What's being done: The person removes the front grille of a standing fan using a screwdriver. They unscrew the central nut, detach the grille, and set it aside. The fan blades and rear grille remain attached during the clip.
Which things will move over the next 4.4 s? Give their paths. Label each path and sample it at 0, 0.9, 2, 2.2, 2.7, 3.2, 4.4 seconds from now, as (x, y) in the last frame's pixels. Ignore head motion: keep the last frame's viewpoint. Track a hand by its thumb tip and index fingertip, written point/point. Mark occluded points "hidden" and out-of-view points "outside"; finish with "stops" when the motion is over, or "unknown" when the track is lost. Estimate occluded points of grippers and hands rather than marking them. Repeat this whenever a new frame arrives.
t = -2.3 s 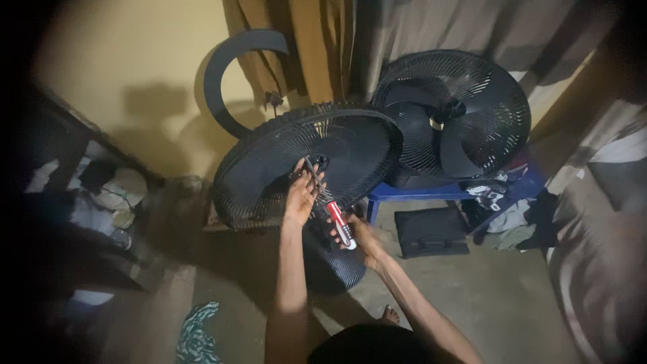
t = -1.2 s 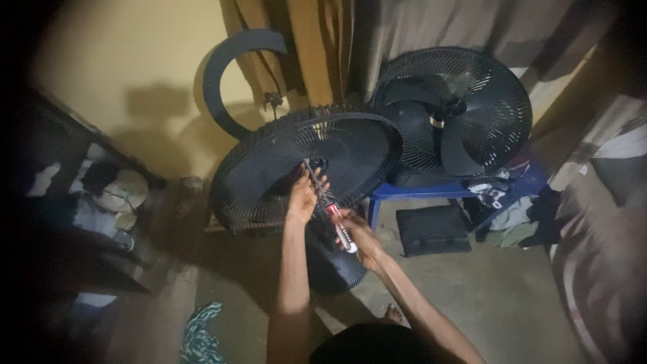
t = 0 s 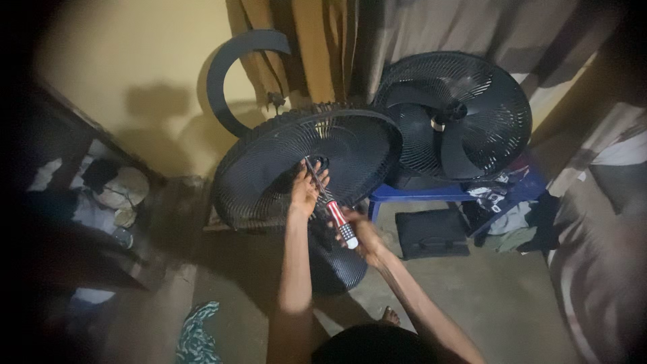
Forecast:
screwdriver with red and white flag-patterned handle: (333, 206) (338, 211) (414, 223) (444, 214) (498, 192) (497, 146) (483, 138)
left hand: (302, 166)/(307, 160) (305, 167)/(311, 164) (383, 222)/(378, 217) (415, 218)/(409, 213) (468, 192)/(467, 189) (481, 149)/(476, 140) (479, 127)/(483, 126)
right hand: (343, 216)/(334, 211) (342, 229)/(342, 209) (396, 228)/(394, 221) (424, 215)/(421, 214) (481, 197)/(478, 196) (483, 146)/(480, 147) (476, 143)/(473, 148)

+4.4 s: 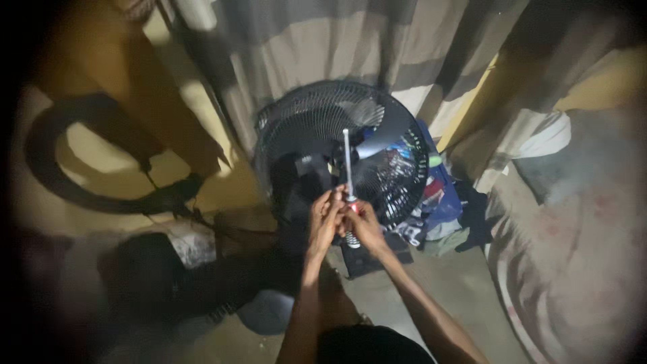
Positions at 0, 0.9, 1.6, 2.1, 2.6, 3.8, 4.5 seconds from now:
screwdriver with red and white flag-patterned handle: (352, 199) (240, 332) (202, 345) (189, 359) (188, 355) outside (183, 351)
left hand: (338, 197)/(346, 189) (185, 350)/(186, 334) (159, 327)/(153, 313) (162, 326)/(157, 314) (154, 327)/(156, 313) (157, 322)/(157, 308) (155, 324)/(151, 308)
right hand: (345, 207)/(344, 213) (245, 349)/(241, 339) (211, 359)/(203, 353) outside/(184, 354) outside/(185, 351) outside/(180, 363) (200, 348)/outside

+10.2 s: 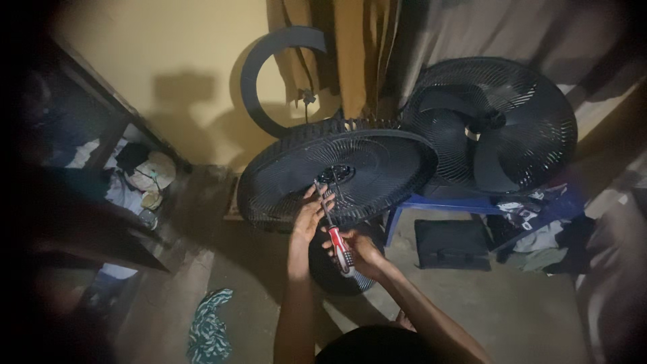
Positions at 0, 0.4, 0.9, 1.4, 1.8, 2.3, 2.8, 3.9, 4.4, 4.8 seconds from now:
screwdriver with red and white flag-patterned handle: (334, 230) (334, 228) (334, 226) (330, 227) (330, 228) (336, 236) (360, 249) (536, 197) (531, 150) (521, 139)
left hand: (319, 199)/(317, 185) (315, 196)/(317, 184) (314, 196)/(317, 183) (314, 196)/(317, 184) (316, 197)/(315, 182) (311, 193)/(318, 188) (323, 191)/(326, 188) (497, 196)/(497, 193) (513, 155)/(508, 149) (513, 142)/(506, 137)
right hand: (345, 232)/(330, 234) (345, 230)/(328, 231) (346, 230)/(333, 231) (341, 229)/(329, 233) (339, 231)/(329, 234) (342, 240)/(334, 242) (351, 258)/(357, 260) (517, 197)/(515, 198) (524, 151)/(521, 150) (515, 139)/(515, 140)

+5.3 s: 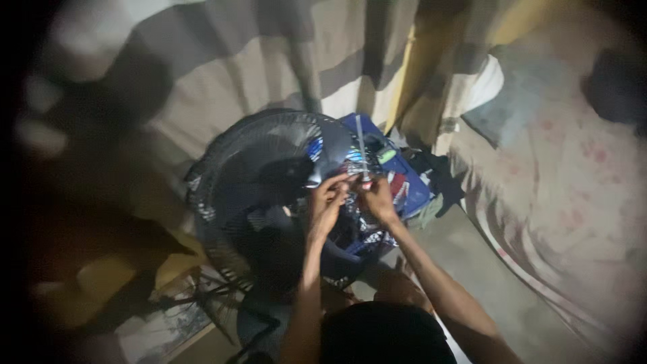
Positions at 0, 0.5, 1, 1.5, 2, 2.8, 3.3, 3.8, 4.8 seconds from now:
screwdriver with red and white flag-patterned handle: (366, 177) (422, 186) (398, 187) (386, 201) (386, 198) (417, 185) (438, 170) (369, 234) (354, 295)
left hand: (345, 187)/(347, 178) (412, 185)/(408, 182) (397, 187)/(399, 179) (384, 208)/(384, 208) (387, 211)/(386, 213) (400, 189)/(403, 190) (413, 173)/(412, 166) (345, 227)/(343, 219) (331, 297)/(330, 288)
right hand: (356, 185)/(354, 185) (417, 189)/(414, 191) (393, 188)/(397, 190) (382, 207)/(386, 206) (385, 204)/(387, 203) (408, 192)/(406, 190) (428, 174)/(419, 169) (360, 238)/(348, 229) (343, 300)/(340, 299)

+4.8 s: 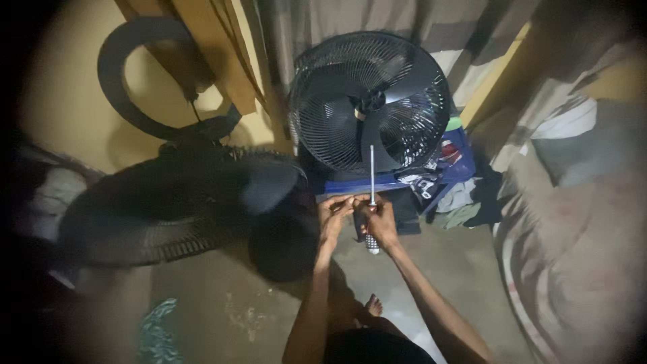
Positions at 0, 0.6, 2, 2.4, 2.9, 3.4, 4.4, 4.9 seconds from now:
screwdriver with red and white flag-patterned handle: (372, 203) (269, 262) (400, 134) (397, 125) (381, 157) (325, 232) (242, 256) (237, 256)
left hand: (350, 200)/(351, 196) (226, 232)/(234, 227) (389, 128)/(394, 130) (387, 115)/(393, 118) (373, 145)/(376, 138) (294, 238)/(307, 221) (212, 230)/(215, 219) (220, 226)/(220, 217)
right hand: (361, 202)/(359, 202) (264, 262)/(263, 269) (389, 131)/(385, 130) (386, 124)/(384, 126) (385, 152)/(375, 161) (332, 226)/(315, 231) (251, 257)/(243, 260) (242, 258)/(237, 269)

